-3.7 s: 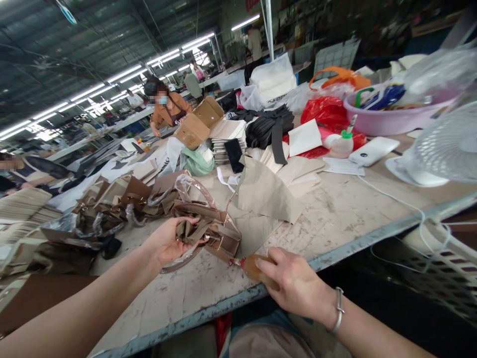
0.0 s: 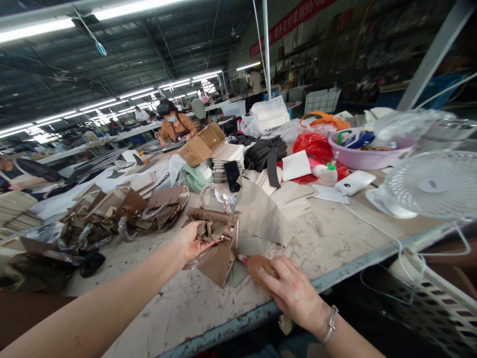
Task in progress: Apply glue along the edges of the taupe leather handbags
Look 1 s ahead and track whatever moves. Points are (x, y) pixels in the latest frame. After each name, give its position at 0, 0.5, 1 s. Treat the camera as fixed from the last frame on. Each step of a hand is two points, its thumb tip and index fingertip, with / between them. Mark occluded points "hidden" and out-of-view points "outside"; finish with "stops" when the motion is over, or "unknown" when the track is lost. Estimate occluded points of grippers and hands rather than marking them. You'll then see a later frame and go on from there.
amber glue bottle with red nozzle: (259, 268) (267, 250) (272, 244)
right hand: (274, 282)/(258, 271) (280, 263)/(266, 253) (282, 255)/(271, 244)

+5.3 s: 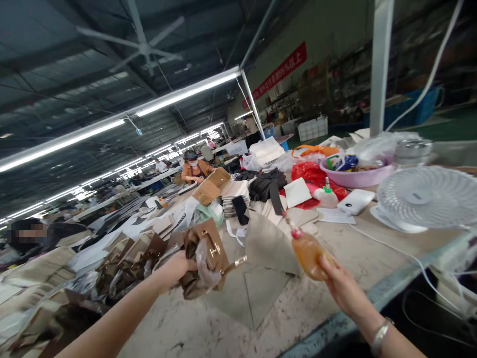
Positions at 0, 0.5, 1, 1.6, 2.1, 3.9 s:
taupe leather handbag: hidden (224, 288) (228, 297) (225, 295) (229, 312) (231, 325)
amber glue bottle with red nozzle: (310, 255) (328, 256) stops
right hand: (320, 256)/(311, 247) (322, 262)/(330, 252) (316, 303)/(330, 277) (245, 320)/(241, 318) unknown

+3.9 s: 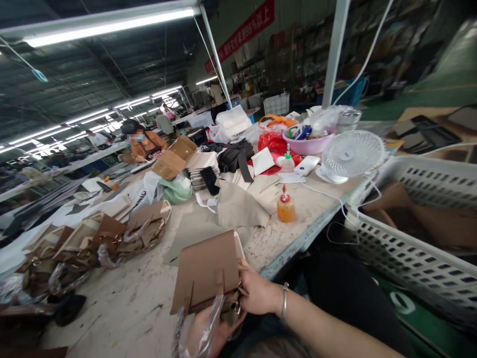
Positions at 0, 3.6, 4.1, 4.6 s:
taupe leather handbag: (208, 275) (208, 264) (205, 265) (204, 262)
left hand: (217, 301)/(221, 280) (223, 291)/(221, 277) (222, 287)/(220, 283) (222, 282)/(224, 277)
right hand: (235, 298)/(222, 300) (238, 288)/(234, 294) (229, 289)/(226, 289) (234, 295)/(225, 294)

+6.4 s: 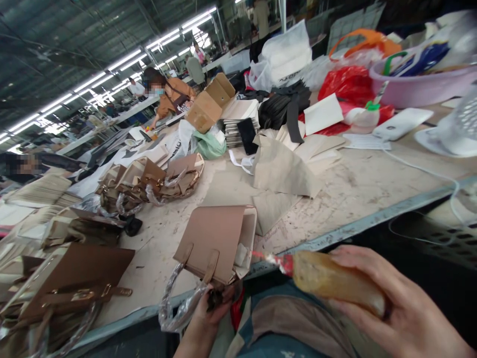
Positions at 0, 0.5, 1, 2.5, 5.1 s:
amber glue bottle with red nozzle: (332, 279) (306, 294) (304, 297) (321, 297) (312, 298)
right hand: (336, 294)/(331, 261) (314, 304)/(311, 272) (310, 303)/(307, 277) (325, 306)/(325, 280) (329, 311)/(316, 289)

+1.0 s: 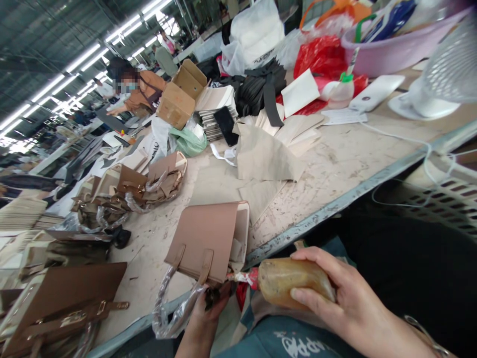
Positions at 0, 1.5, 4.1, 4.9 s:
amber glue bottle with red nozzle: (291, 282) (307, 279) (299, 281) (298, 255)
right hand: (296, 287)/(292, 262) (311, 287)/(309, 262) (317, 291)/(301, 273) (302, 265)/(300, 249)

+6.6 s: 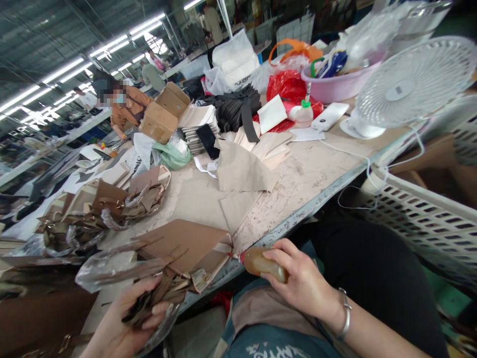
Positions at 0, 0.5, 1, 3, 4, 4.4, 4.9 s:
taupe leather handbag: (181, 259) (194, 226) (193, 226) (207, 217) stops
amber glue bottle with red nozzle: (263, 264) (262, 263) (261, 268) (272, 241) (271, 236) (268, 238) (267, 235)
left hand: (164, 283)/(163, 278) (182, 229)/(185, 224) (181, 231)/(187, 228) (197, 210)/(201, 207) (201, 205)/(204, 204) (199, 209)/(201, 206) (197, 208)/(203, 204)
right hand: (269, 273)/(263, 260) (277, 271)/(261, 265) (276, 277)/(261, 272) (286, 251)/(271, 244) (288, 246)/(276, 240) (284, 247)/(269, 246) (282, 243)/(267, 240)

